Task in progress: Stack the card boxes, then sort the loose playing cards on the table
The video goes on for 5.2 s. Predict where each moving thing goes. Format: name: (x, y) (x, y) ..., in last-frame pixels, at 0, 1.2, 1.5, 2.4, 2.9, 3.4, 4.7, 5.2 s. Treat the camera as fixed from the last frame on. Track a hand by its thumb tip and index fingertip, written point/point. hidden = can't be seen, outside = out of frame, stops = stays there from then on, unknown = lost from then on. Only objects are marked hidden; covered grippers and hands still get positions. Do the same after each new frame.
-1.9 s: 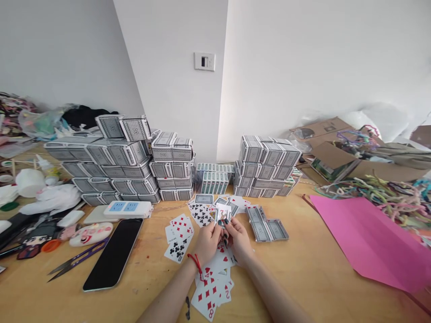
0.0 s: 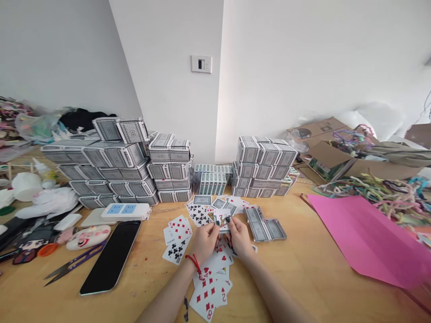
pair of folded playing cards with a joker: (222, 220) (219, 227) (218, 227) (214, 230) (217, 227) (220, 228) (222, 231) (216, 235)
left hand: (219, 225)/(215, 238) (213, 221)/(213, 228) (212, 220)/(215, 223) (209, 218)/(207, 228) (212, 221)/(216, 216) (214, 224)/(215, 223) (213, 226)/(216, 228) (210, 227)/(218, 227)
right hand: (228, 218)/(228, 228) (225, 222)/(224, 226) (225, 222)/(223, 225) (218, 226)/(218, 231) (224, 222)/(220, 221) (226, 222)/(222, 222) (225, 226)/(224, 224) (223, 227)/(223, 230)

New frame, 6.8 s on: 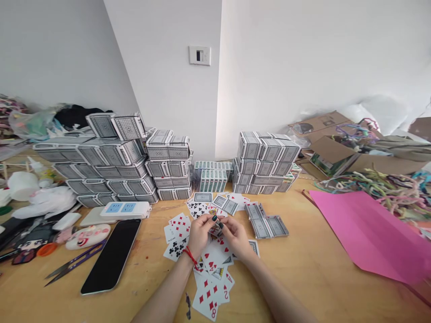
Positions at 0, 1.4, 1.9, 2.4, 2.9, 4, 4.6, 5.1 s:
pair of folded playing cards with a joker: (216, 228) (218, 228) (216, 229) (218, 228) (218, 229) (220, 228) (221, 220) (218, 223)
left hand: (217, 219)/(220, 219) (217, 221)/(220, 222) (215, 218)/(216, 222) (217, 221)/(219, 222) (216, 221)/(218, 227) (217, 221)/(216, 223) (217, 223)/(215, 220) (213, 216)/(213, 226)
right hand: (222, 225)/(219, 227) (222, 226)/(216, 227) (221, 224)/(214, 223) (223, 223)/(220, 223) (224, 225)/(222, 225) (226, 220)/(226, 221) (228, 218)/(228, 219) (226, 218)/(220, 223)

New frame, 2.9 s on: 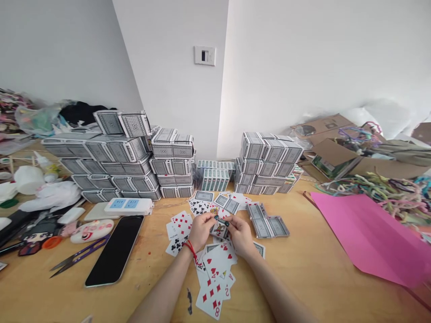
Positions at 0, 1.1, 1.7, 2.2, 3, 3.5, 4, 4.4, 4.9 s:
pair of folded playing cards with a joker: (220, 228) (222, 226) (223, 219) (220, 221) (223, 222) (223, 225) stops
left hand: (218, 220)/(219, 225) (219, 219)/(218, 222) (219, 221)/(217, 218) (215, 215)/(215, 224) (218, 217)/(215, 229) stops
right hand: (226, 224)/(223, 223) (227, 218)/(228, 219) (230, 216)/(230, 218) (228, 217)/(222, 222) (231, 217)/(230, 228) (229, 216)/(232, 232) (229, 218)/(235, 236) (230, 217)/(237, 233) (231, 216)/(236, 232)

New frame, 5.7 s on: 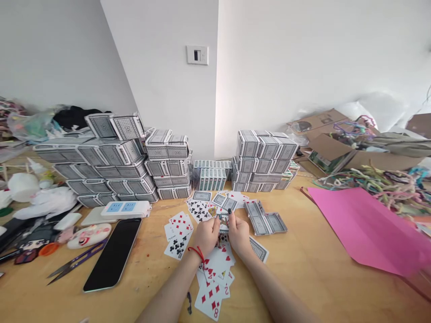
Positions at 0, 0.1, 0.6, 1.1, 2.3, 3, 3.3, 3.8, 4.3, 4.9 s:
pair of folded playing cards with a joker: (224, 223) (223, 223) (219, 226) (219, 225) (220, 219) (219, 216) (220, 216) (220, 216) (222, 215) (225, 211)
left hand: (219, 219)/(217, 234) (219, 219)/(217, 234) (214, 216)/(213, 229) (213, 216)/(211, 230) (215, 217)/(215, 211) (213, 217)/(217, 210) (211, 215)/(214, 209) (210, 215)/(212, 208) (212, 214)/(215, 211) (211, 214)/(210, 205)
right hand: (231, 213)/(234, 228) (231, 213)/(234, 228) (226, 216)/(232, 233) (224, 218)/(230, 235) (229, 214)/(225, 220) (227, 216)/(223, 215) (225, 215)/(226, 210) (229, 216)/(226, 207) (234, 211)/(231, 210) (238, 210)/(240, 207)

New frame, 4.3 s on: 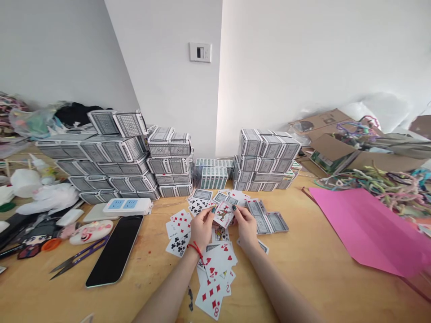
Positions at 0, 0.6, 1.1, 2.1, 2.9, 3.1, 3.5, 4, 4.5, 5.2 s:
left hand: (213, 213)/(216, 210) (213, 212)/(212, 203) (207, 211)/(206, 206) (213, 215)/(212, 206) (221, 228)/(220, 206) stops
right hand: (235, 209)/(232, 208) (240, 209)/(242, 206) (236, 211)/(238, 214) (235, 210)/(231, 207) (230, 214)/(227, 206) (230, 215)/(227, 206) (229, 216)/(227, 205) (228, 217)/(225, 207) (230, 213)/(225, 206) (224, 215)/(220, 210)

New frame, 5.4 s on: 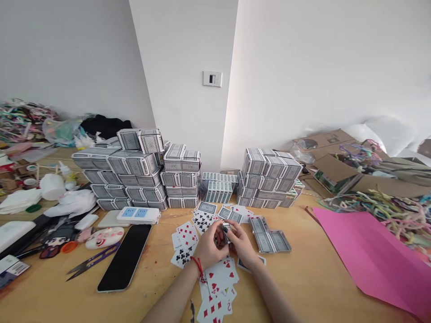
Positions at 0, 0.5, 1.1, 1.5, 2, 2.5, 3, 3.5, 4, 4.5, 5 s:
pair of folded playing cards with a joker: (225, 233) (229, 230) (229, 228) (232, 228) (227, 232) (226, 227) (226, 233) (225, 233) (223, 231) stops
left hand: (225, 245)/(225, 224) (226, 245)/(226, 224) (226, 242)/(226, 223) (223, 238)/(223, 218) (219, 229)/(224, 231) (222, 239)/(224, 222) (226, 247)/(226, 222) (222, 244)/(225, 222) (221, 241)/(223, 221) (219, 240)/(224, 221) (218, 240)/(223, 220)
right hand: (228, 231)/(225, 222) (229, 229)/(229, 218) (227, 233)/(230, 218) (229, 232)/(237, 215) (223, 241)/(231, 217) (228, 233)/(232, 215) (232, 237)/(229, 218) (232, 230)/(228, 218) (230, 230)/(224, 235) (229, 229)/(223, 234) (232, 230)/(228, 240)

